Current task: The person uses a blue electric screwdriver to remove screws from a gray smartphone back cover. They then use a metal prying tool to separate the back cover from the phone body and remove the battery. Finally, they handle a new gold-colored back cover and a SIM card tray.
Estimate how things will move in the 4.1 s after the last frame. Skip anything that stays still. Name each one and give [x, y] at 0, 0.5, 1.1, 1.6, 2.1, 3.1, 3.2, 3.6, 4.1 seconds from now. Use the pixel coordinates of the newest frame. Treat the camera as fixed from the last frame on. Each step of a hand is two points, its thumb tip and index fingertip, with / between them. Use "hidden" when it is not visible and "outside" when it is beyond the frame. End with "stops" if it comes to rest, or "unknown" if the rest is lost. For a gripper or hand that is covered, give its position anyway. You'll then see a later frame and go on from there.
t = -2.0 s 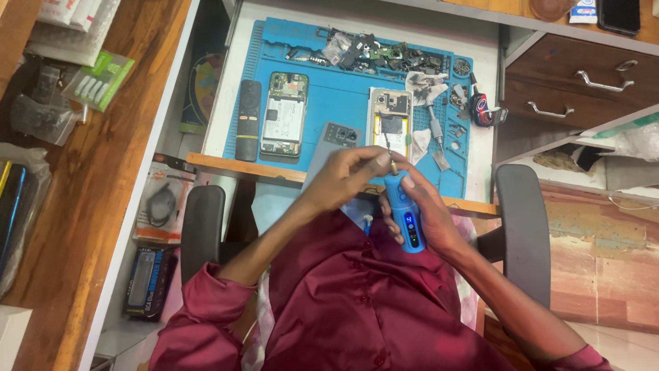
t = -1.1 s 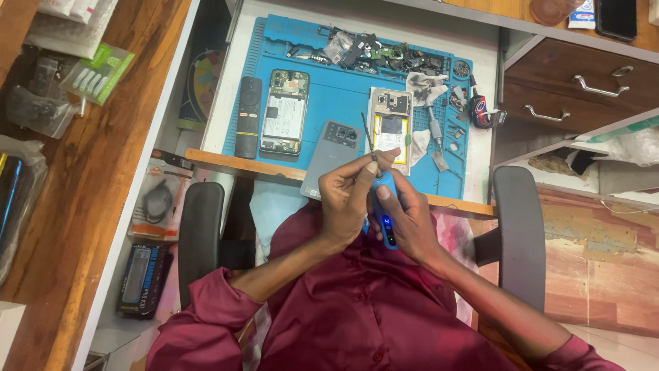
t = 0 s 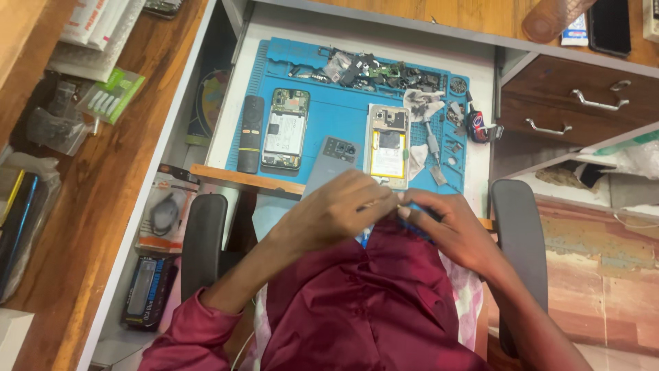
blue electric screwdriver: [420, 218] [423, 232] [433, 253] [452, 302] [457, 309] [442, 285] [445, 289] [446, 289] [413, 259]
left hand: [382, 213]/[393, 199] [376, 228]/[378, 216] [385, 248]/[393, 232] [388, 276]/[395, 265] [388, 290]/[389, 272] [378, 281]/[382, 264] [378, 285]/[385, 268] [379, 293]/[380, 275] [430, 263]/[406, 196]
right hand: [401, 212]/[397, 210] [392, 232]/[389, 225] [406, 240]/[405, 249] [407, 267]/[413, 299] [405, 282]/[417, 313] [411, 288]/[407, 285] [410, 295]/[406, 290] [412, 297]/[410, 297] [421, 219]/[402, 232]

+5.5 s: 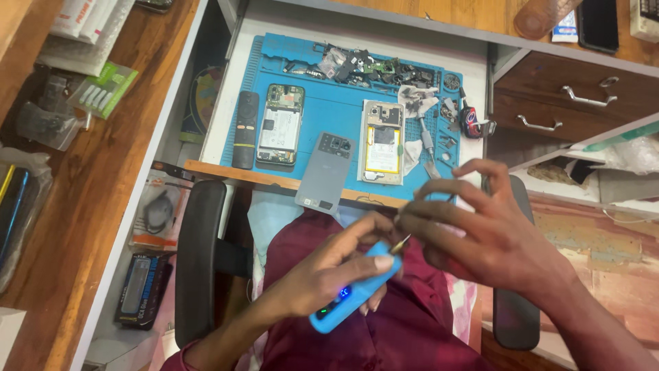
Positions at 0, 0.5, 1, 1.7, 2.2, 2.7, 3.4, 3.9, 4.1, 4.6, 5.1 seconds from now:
blue electric screwdriver: [355, 289] [343, 321] [348, 332] [328, 308] [327, 312] [326, 314] [323, 296] [335, 299] [336, 297] [341, 301] [342, 298]
left hand: [387, 257]/[399, 245] [391, 253]/[389, 284] [401, 277]/[401, 306] [376, 243]/[376, 272] [382, 262]/[381, 287] [383, 269]/[382, 291] [354, 234]/[354, 260] [359, 238]/[361, 262] stops
right hand: [420, 241]/[406, 223] [407, 264]/[395, 246] [410, 274]/[409, 258] [406, 255]/[382, 213] [392, 259]/[384, 249] [412, 244]/[407, 239] [507, 181]/[507, 169] [508, 192]/[511, 194] [484, 231]/[488, 233] [537, 149]/[538, 144] [541, 152]/[540, 156]

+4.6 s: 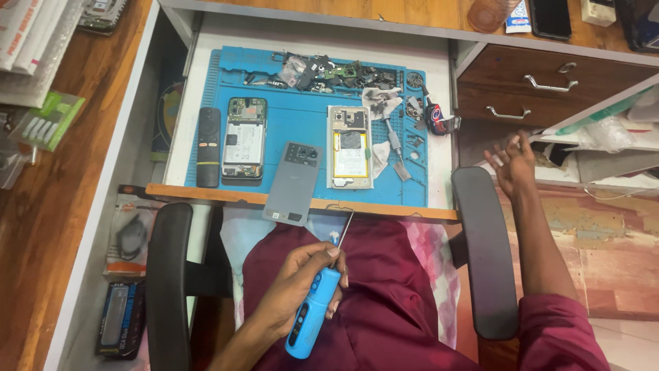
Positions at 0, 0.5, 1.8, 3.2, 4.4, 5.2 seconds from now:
blue electric screwdriver: [313, 313] [314, 311] [364, 210] [443, 5] stops
gray phone back cover: [293, 184] [293, 184] [293, 184] [289, 170] [308, 160] [320, 175]
black and red glue tube: [436, 117] [436, 117] [436, 117] [436, 117] [355, 138] [343, 162]
left hand: [334, 247]/[338, 270] [335, 246]/[340, 268] [351, 146]/[369, 146] [300, 168]/[287, 135] [317, 163]/[325, 150] [330, 172]/[333, 157]
right hand: [513, 137]/[514, 132] [517, 140]/[517, 144] [374, 212]/[371, 178] [426, 45]/[427, 64] [375, 163]/[369, 161] [351, 181]/[349, 171]

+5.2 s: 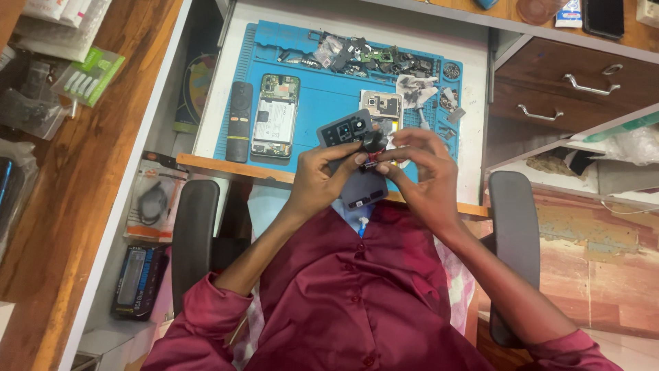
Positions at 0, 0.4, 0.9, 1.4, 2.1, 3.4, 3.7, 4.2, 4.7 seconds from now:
gray phone back cover: [352, 160] [349, 161] [351, 164] [337, 154] [356, 157] [307, 81] [300, 69] stops
black and red glue tube: [374, 149] [388, 142] [387, 144] [372, 155] [392, 158] [417, 104] [372, 137] [373, 131] [441, 91]
gold phone body with yellow-edged battery: [382, 129] [382, 129] [382, 129] [382, 129] [382, 129] [382, 129] [360, 124] [355, 133] [302, 113]
left hand: [361, 158]/[365, 143] [371, 168]/[368, 141] [367, 160]/[366, 152] [365, 161]/[359, 152] [385, 180]/[377, 155] [344, 84]/[350, 60] [350, 84]/[344, 68] [357, 101]/[332, 77] [289, 74]/[294, 61]
right hand: [382, 169]/[382, 158] [390, 165]/[392, 155] [389, 165]/[389, 148] [381, 179]/[369, 179] [413, 159]/[392, 150] [434, 85]/[415, 100] [378, 121]/[370, 136] [387, 112]/[372, 131] [453, 84]/[438, 86]

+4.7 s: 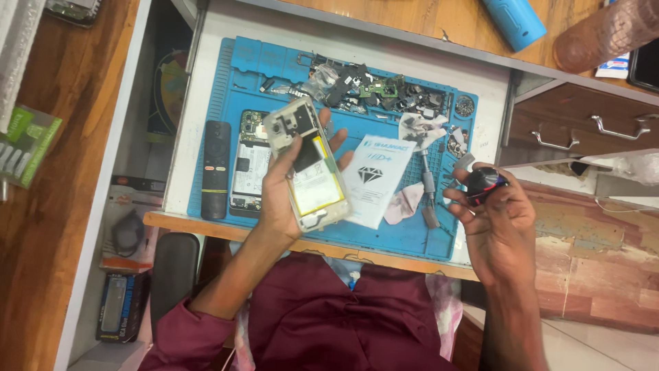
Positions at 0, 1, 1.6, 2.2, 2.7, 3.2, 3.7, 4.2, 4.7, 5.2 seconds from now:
black and red glue tube: [482, 183] [365, 153] [350, 154] [355, 155] [355, 156] [373, 145] [372, 148] [375, 147] [384, 141] [396, 135]
gold phone body with yellow-edged battery: [307, 165] [352, 185] stops
left hand: [296, 143]/[303, 114] [362, 173]/[341, 113] [356, 171]/[342, 119] [360, 174]/[344, 120] [362, 174]/[345, 118] [362, 176]/[345, 120] [363, 176]/[347, 124] [363, 177]/[347, 124] [365, 173]/[345, 116] [362, 177]/[347, 122]
right hand: [502, 193]/[479, 174] [358, 152]/[359, 132] [356, 154]/[347, 126] [361, 154]/[352, 127] [367, 157]/[352, 127] [379, 139]/[369, 118] [378, 141]/[366, 121] [383, 138]/[370, 118] [386, 130]/[379, 113] [400, 127]/[393, 109]

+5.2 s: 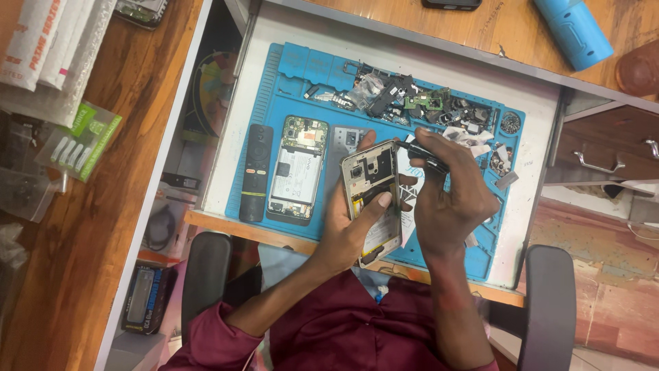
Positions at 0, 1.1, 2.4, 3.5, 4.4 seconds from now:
black and red glue tube: [425, 158] [423, 171] [413, 200] stops
gold phone body with yellow-edged battery: [372, 203] [369, 200] [355, 189] [358, 183] [360, 187]
left hand: [387, 197]/[371, 139] [385, 191]/[367, 132] [376, 183]/[343, 122] [385, 195]/[337, 120] [385, 197]/[347, 130]
right hand: [429, 149]/[423, 132] [428, 164]/[424, 151] [417, 192]/[411, 178] [420, 199]/[421, 179] [422, 196]/[414, 178]

